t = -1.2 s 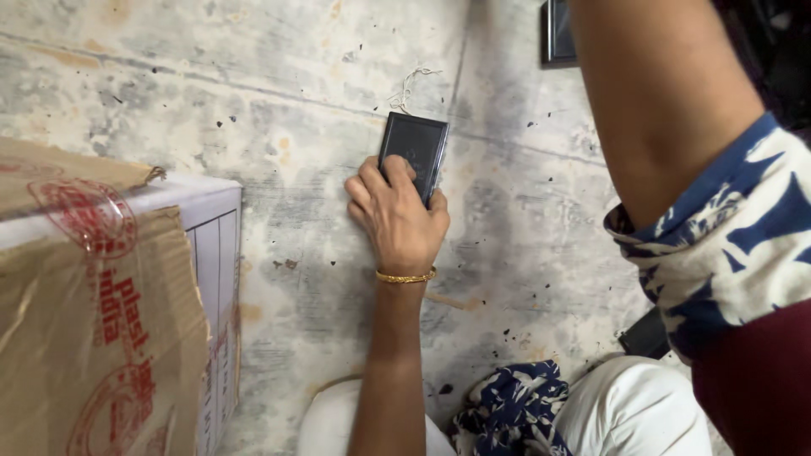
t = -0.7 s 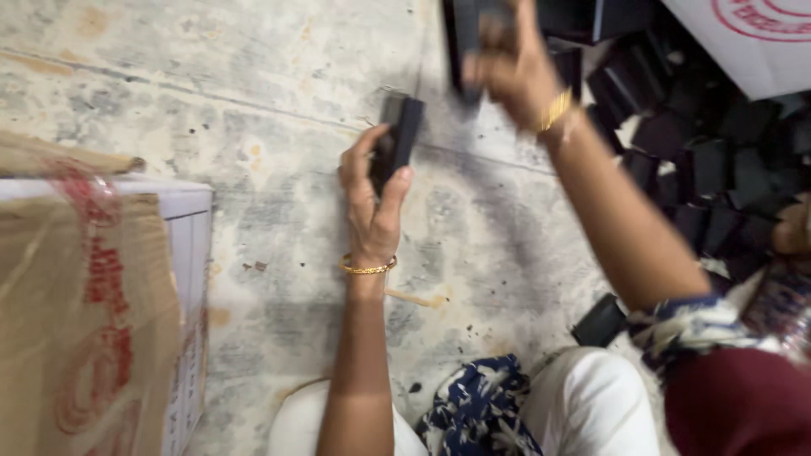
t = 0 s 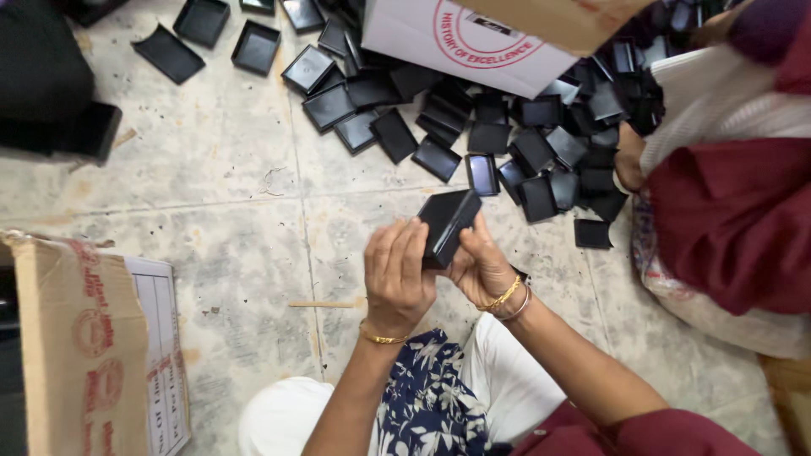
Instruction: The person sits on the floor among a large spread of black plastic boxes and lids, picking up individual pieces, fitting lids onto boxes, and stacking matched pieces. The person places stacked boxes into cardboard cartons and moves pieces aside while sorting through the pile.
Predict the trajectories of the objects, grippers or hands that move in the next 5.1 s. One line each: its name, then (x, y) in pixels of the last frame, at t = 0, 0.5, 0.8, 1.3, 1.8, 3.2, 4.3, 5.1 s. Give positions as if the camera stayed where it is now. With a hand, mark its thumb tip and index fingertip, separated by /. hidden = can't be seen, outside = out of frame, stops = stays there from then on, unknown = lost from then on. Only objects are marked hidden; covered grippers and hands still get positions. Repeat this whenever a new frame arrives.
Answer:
closed black plastic box: hidden hidden hidden outside outside outside (44, 232) hidden
left hand: (436, 247)/(419, 220) (356, 304)/(309, 272) (341, 359)/(324, 334) (320, 382)/(314, 369) outside outside outside (92, 367)/(7, 356)

